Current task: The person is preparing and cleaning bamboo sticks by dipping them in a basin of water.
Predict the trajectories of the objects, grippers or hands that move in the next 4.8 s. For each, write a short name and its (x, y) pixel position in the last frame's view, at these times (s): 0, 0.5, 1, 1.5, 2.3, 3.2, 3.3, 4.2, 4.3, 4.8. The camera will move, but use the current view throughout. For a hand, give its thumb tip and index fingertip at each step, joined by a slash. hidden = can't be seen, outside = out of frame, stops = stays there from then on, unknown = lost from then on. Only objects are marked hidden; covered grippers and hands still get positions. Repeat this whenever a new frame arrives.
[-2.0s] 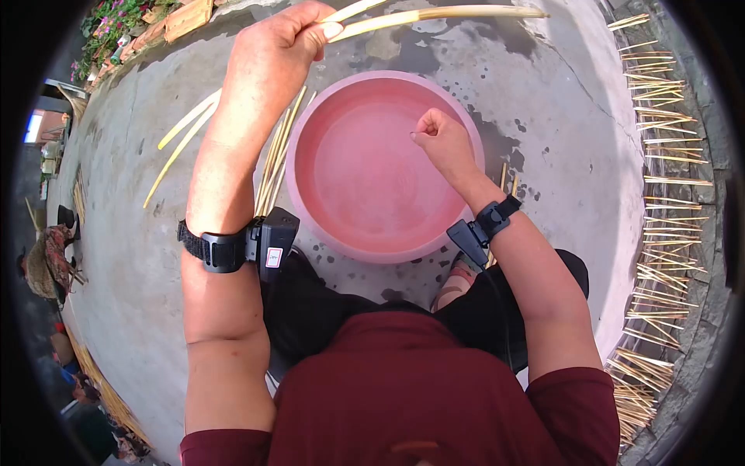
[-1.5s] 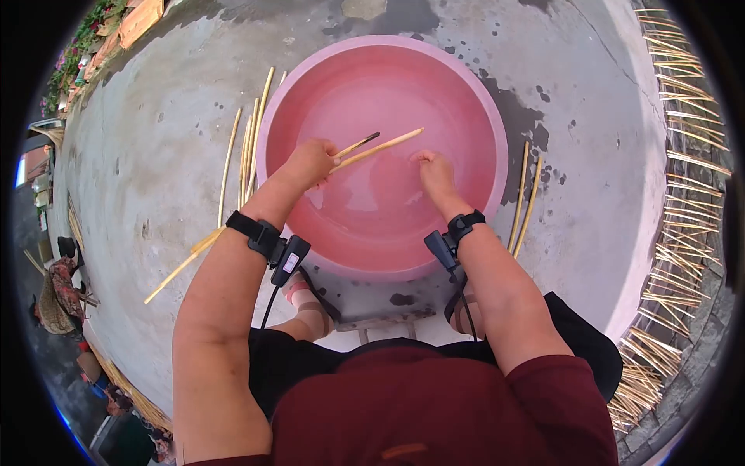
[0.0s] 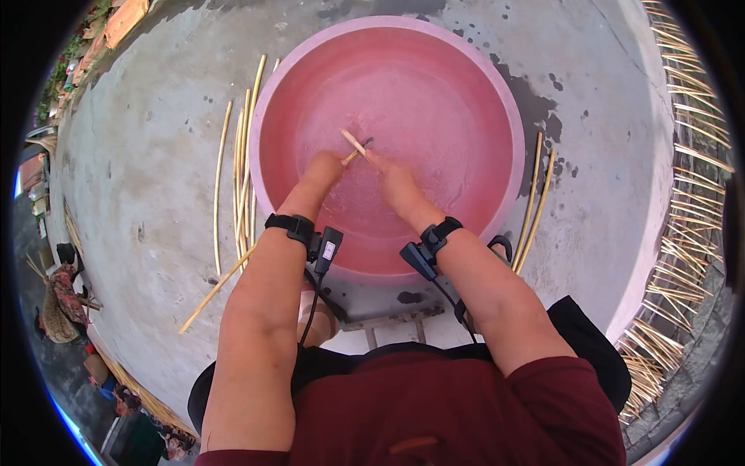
bamboo stick with a blackened tip: (350, 157) (353, 149) (350, 144) (358, 145) hidden (544, 239) (546, 236) (529, 267) (530, 274) (540, 308)
plain yellow bamboo stick: (363, 151) (371, 128) (391, 127) (400, 203) stops
left hand: (345, 162)/(347, 167) (349, 154)/(354, 161) (345, 152)/(353, 156) (355, 154)/(362, 149) unknown
right hand: (383, 173)/(369, 152) (391, 159)/(374, 134) (395, 147)/(387, 129) (412, 116)/(399, 116) unknown

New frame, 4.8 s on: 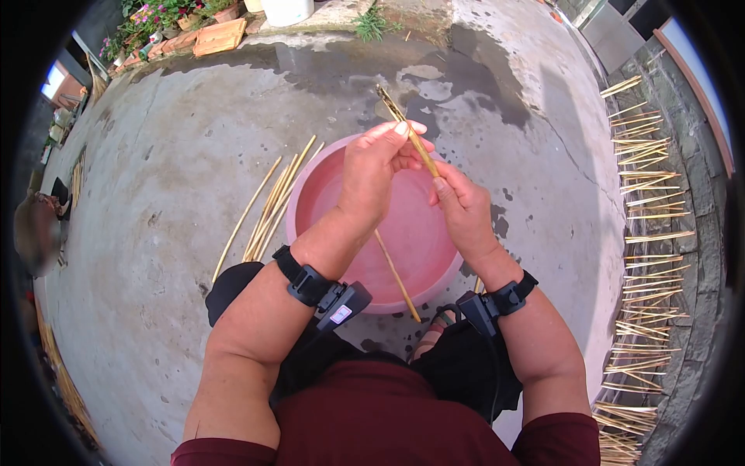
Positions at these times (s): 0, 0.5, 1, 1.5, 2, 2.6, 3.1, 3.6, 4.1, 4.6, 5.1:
bamboo stick with a blackened tip: (432, 168) (431, 175) (430, 131) (429, 162) (424, 184) (417, 182) (420, 175) (424, 178) stops
left hand: (400, 126)/(423, 129) (418, 131)/(431, 122) (434, 145)/(431, 132) (424, 175)/(426, 172) (424, 193)/(422, 193) (415, 190)/(416, 189) (411, 185)/(415, 188) (413, 187)/(416, 189) (412, 187)/(413, 186) (415, 192)/(414, 188) (419, 190)/(426, 185)
right hand: (437, 182)/(428, 163) (434, 169)/(432, 159) (431, 157)/(441, 142) (458, 159)/(451, 159) (444, 176)/(435, 171) (445, 169)/(439, 162) (445, 161)/(432, 159) (457, 159)/(437, 163) (458, 158)/(440, 155) (461, 148)/(454, 145) (469, 142)/(456, 147)

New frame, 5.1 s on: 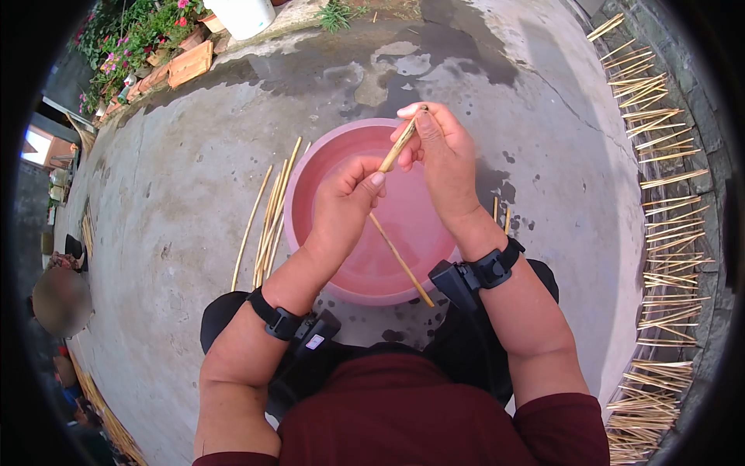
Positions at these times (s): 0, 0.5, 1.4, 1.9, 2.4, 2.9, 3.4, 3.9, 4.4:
bamboo stick with a blackened tip: (388, 163) (380, 146) (414, 207) (412, 212) (407, 216) (409, 222) (398, 219) (395, 219) (392, 223)
left hand: (383, 178)/(391, 171) (369, 158)/(377, 151) (414, 190)/(424, 177) (415, 193)/(426, 185) (410, 189)/(426, 181) (413, 195)/(429, 189) (404, 182)/(414, 186) (402, 183)/(412, 189) (403, 184)/(414, 195)
right hand: (421, 114)/(409, 123) (423, 114)/(413, 127) (415, 112)/(409, 119) (419, 113)/(408, 125) (412, 125)/(397, 124) (417, 140)/(403, 136) (407, 154)/(391, 138) (409, 155)/(395, 138) (411, 156)/(399, 138)

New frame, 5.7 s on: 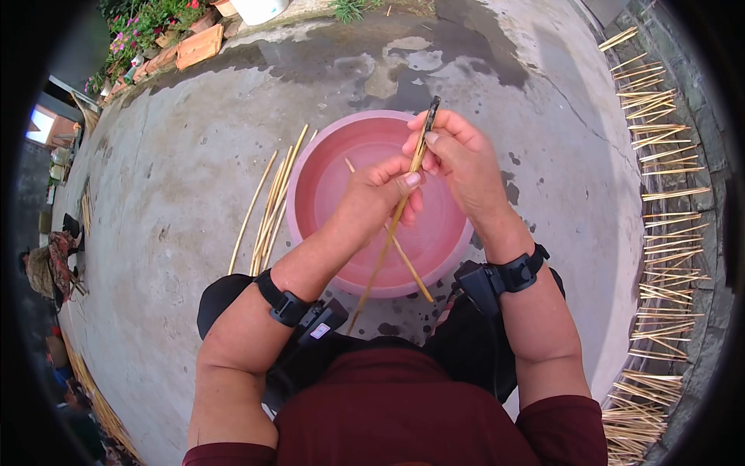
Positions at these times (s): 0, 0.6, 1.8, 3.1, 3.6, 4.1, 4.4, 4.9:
bamboo stick with a blackened tip: (399, 210) (346, 215) (355, 233) (377, 218) (377, 211) (380, 214) (379, 215) (375, 210)
left hand: (415, 177)/(425, 181) (359, 179)/(367, 172) (361, 213)/(368, 211) (384, 180)/(394, 178) (384, 176)/(393, 174) (387, 182)/(397, 179) (387, 181)/(396, 179) (378, 171)/(387, 167)
right hand: (431, 140)/(416, 127) (428, 168)/(421, 174) (418, 195)/(411, 195) (384, 159)/(371, 142) (384, 155)/(372, 145) (388, 157)/(375, 148) (388, 157)/(375, 147) (394, 140)/(388, 135)

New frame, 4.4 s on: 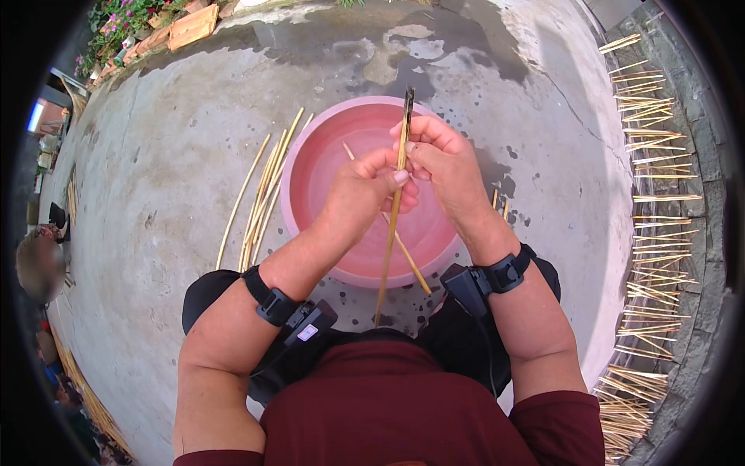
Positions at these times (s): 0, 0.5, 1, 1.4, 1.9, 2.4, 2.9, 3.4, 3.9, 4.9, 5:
bamboo stick with a blackened tip: (396, 206) (391, 201) (315, 171) (336, 164) (372, 200) (413, 226) (417, 220) (422, 214) (425, 214) (417, 206) (398, 187)
left hand: (404, 171)/(413, 169) (396, 159)/(405, 155) (300, 149)/(307, 146) (333, 155)/(338, 153) (372, 172)/(381, 172) (419, 203)/(430, 204) (425, 200)/(435, 200) (427, 194)/(437, 194) (428, 197)/(438, 197) (420, 173)/(430, 175) (391, 136)/(403, 137)
right hand: (409, 145)/(396, 133) (418, 128)/(412, 123) (413, 184)/(412, 164) (387, 180)/(388, 163) (391, 145)/(380, 137) (427, 178)/(420, 170) (434, 174)/(422, 165) (435, 174)/(425, 165) (439, 169)/(428, 166) (461, 142)/(440, 155) (458, 147)/(435, 155)

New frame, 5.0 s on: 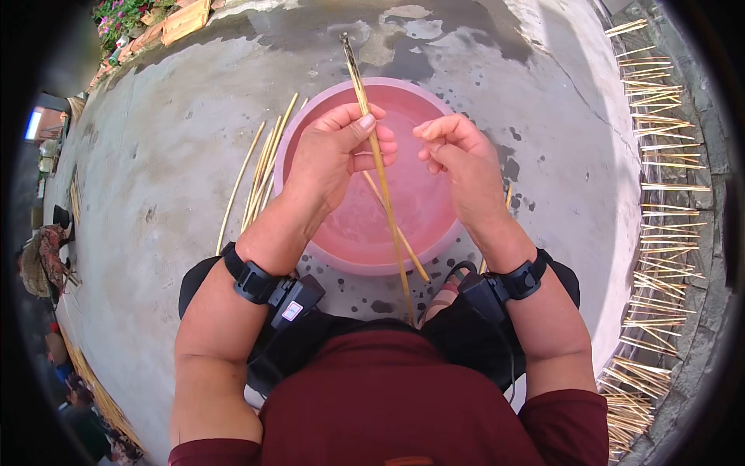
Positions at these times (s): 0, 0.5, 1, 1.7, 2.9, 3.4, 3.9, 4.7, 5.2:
bamboo stick with a blackened tip: (381, 172) (377, 154) (309, 152) (341, 146) (367, 134) (348, 139) (349, 138) (353, 141) (358, 148)
left hand: (371, 118)/(385, 118) (336, 83)/(357, 78) (179, 81)/(187, 77) (330, 125)/(339, 124) (378, 139)/(385, 145) (333, 103)/(341, 109) (331, 98)/(342, 105) (338, 102)/(351, 108) (343, 103)/(356, 109)
right hand: (444, 127)/(420, 136) (375, 143)/(365, 171) (378, 192)/(390, 214) (388, 181)/(393, 219) (392, 172)/(388, 196) (384, 183)/(368, 189) (391, 201)/(368, 200) (392, 206)/(372, 208) (392, 203)/(376, 209)

